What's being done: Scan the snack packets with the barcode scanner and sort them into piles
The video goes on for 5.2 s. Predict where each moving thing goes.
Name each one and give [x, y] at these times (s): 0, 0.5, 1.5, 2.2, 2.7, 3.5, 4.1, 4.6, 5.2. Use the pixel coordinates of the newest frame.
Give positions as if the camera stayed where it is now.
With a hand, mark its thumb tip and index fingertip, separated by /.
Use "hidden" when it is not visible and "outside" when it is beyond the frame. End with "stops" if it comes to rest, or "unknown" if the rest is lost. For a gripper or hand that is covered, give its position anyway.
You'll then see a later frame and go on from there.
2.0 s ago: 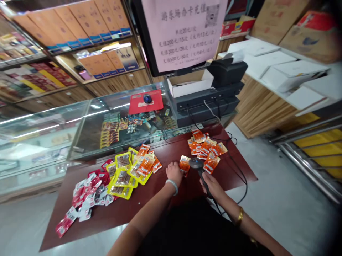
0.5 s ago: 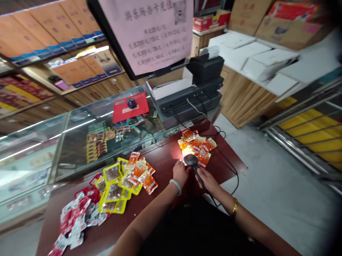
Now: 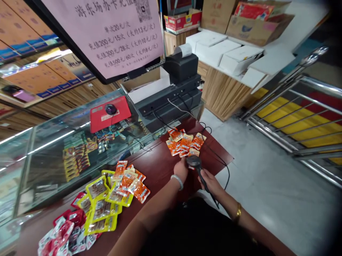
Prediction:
black handheld barcode scanner: [197, 167] [168, 174] [174, 162] [194, 151] [158, 168] [160, 173] [211, 149] [208, 153] [152, 180]
orange snack packet: hidden hidden hidden [177, 147] [151, 171] hidden hidden hidden hidden
orange snack packet: hidden hidden hidden [200, 140] [200, 140] [200, 140] [200, 140] [193, 144] [148, 180]
left hand: [185, 165]/[186, 162] [162, 180]/[160, 181] [168, 164]/[167, 160] [179, 152]/[174, 149] [155, 176]/[149, 176] [151, 177]/[144, 172] [196, 145]/[194, 138] [191, 152]/[188, 147] [152, 186]/[146, 185]
right hand: [200, 170]/[198, 173] [172, 177]/[173, 181] [178, 164]/[177, 169] [197, 153]/[194, 157] [161, 170]/[164, 175] [163, 175]/[165, 180] [215, 152]/[209, 155] [212, 157]/[206, 157] [155, 184]/[160, 187]

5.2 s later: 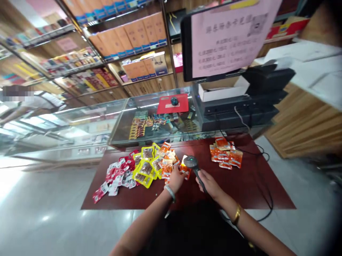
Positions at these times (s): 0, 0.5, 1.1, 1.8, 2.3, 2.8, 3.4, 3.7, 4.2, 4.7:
black handheld barcode scanner: [194, 167] [170, 173] [219, 167] [239, 156] [232, 166] [200, 166] [178, 165] [197, 162] [237, 164] [221, 163]
orange snack packet: hidden hidden hidden [219, 139] [210, 150] [187, 152] [162, 156] [164, 150] stops
orange snack packet: hidden hidden hidden hidden [218, 150] [218, 150] [218, 150] [218, 150] [219, 149] [204, 149]
left hand: [187, 173]/[182, 169] [161, 171]/[157, 168] [206, 161]/[207, 157] [225, 146]/[214, 137] [211, 155]/[208, 153] [186, 156]/[185, 161] [161, 161]/[155, 160] [184, 157]/[183, 154] [220, 152]/[213, 144] [202, 149]/[201, 151]
right hand: [198, 171]/[198, 177] [172, 177]/[172, 180] [224, 172]/[219, 176] [243, 159]/[237, 163] [237, 169]/[231, 174] [205, 170]/[205, 176] [180, 167]/[179, 170] [201, 164]/[199, 170] [242, 168]/[236, 174] [226, 167]/[222, 172]

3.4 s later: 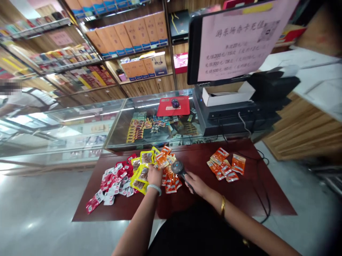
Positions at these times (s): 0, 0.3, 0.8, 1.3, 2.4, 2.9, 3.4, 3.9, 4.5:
black handheld barcode scanner: [181, 172] [201, 169] [241, 172] [226, 170] [196, 169] [235, 175] [235, 177] [196, 173] [185, 179]
orange snack packet: [162, 161] [165, 155] [165, 155] [165, 155] hidden hidden hidden hidden hidden
orange snack packet: [220, 156] [220, 156] [220, 153] [205, 154] [172, 156] [167, 156] [167, 156] hidden hidden
orange snack packet: hidden hidden hidden hidden [216, 164] [223, 159] [216, 163] [187, 159] [164, 160]
left hand: [162, 166]/[155, 165] [186, 163]/[185, 159] [222, 158]/[215, 149] [204, 154]/[203, 156] [178, 160]/[174, 155] [218, 158]/[215, 154] [210, 159]/[209, 157] [181, 160]/[182, 160] [164, 169]/[164, 168]
right hand: [184, 175]/[182, 178] [205, 172]/[203, 177] [247, 176]/[240, 182] [232, 175]/[227, 180] [200, 172]/[196, 176] [241, 180]/[236, 186] [242, 182]/[236, 188] [200, 177]/[197, 181] [188, 181]/[187, 185]

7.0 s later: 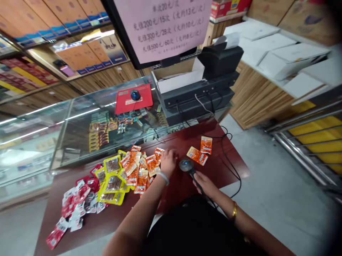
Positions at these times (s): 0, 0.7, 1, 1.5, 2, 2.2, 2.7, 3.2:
black handheld barcode scanner: [190, 170] [196, 172] [173, 176] [165, 178] [201, 169] [210, 169] [200, 168] [162, 174]
orange snack packet: [197, 156] [170, 158] [160, 159] stops
orange snack packet: [206, 145] [206, 145] [206, 145] [206, 145] [206, 145] [206, 142] [184, 152] [155, 166]
right hand: [194, 173]/[191, 176] [200, 176]/[197, 179] [178, 180]/[176, 180] [168, 181]/[167, 182] [205, 172]/[200, 173] [214, 173]/[208, 173] [205, 172]/[200, 173] [164, 176]/[167, 180]

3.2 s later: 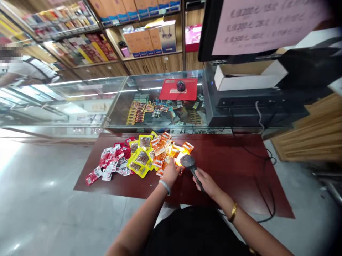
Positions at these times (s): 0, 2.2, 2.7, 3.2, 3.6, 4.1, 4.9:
black handheld barcode scanner: [191, 167] hidden [193, 180] [192, 188] [193, 191] [209, 189] [218, 186]
orange snack packet: [187, 149] [187, 149] [187, 149] [187, 149] [187, 149] [195, 161] [225, 189]

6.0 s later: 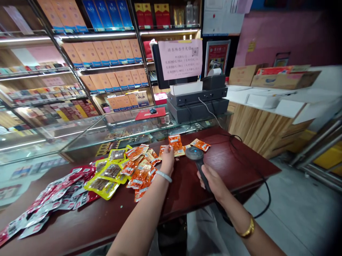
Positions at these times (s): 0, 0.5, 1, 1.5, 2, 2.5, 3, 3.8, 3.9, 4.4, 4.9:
black handheld barcode scanner: [199, 161] [211, 159] [211, 159] [216, 154] [214, 158] [210, 160] [209, 163] [209, 167] [205, 166] [186, 167] [186, 164]
orange snack packet: [176, 144] [190, 147] hidden hidden hidden hidden hidden hidden hidden hidden hidden
orange snack packet: hidden [176, 151] [185, 151] [198, 152] [213, 151] stops
orange snack packet: [163, 151] [163, 151] [163, 151] [163, 151] [163, 151] [166, 152] [182, 145] [186, 154] stops
left hand: [173, 147]/[175, 146] [189, 144]/[189, 141] [183, 155]/[179, 151] [198, 153]/[195, 151] [183, 153]/[179, 147] [171, 156]/[160, 151] [178, 144]/[179, 147] [184, 153]/[179, 147] [173, 157]/[168, 150] [176, 174]/[174, 162] [166, 161]/[162, 157]
right hand: [202, 165]/[199, 173] [214, 163]/[212, 172] [216, 164]/[213, 173] [221, 158]/[218, 167] [218, 161]/[216, 170] [214, 164]/[212, 173] [213, 168]/[210, 176] [213, 171]/[212, 181] [209, 170]/[207, 179] [190, 170]/[190, 178] [189, 169]/[186, 171]

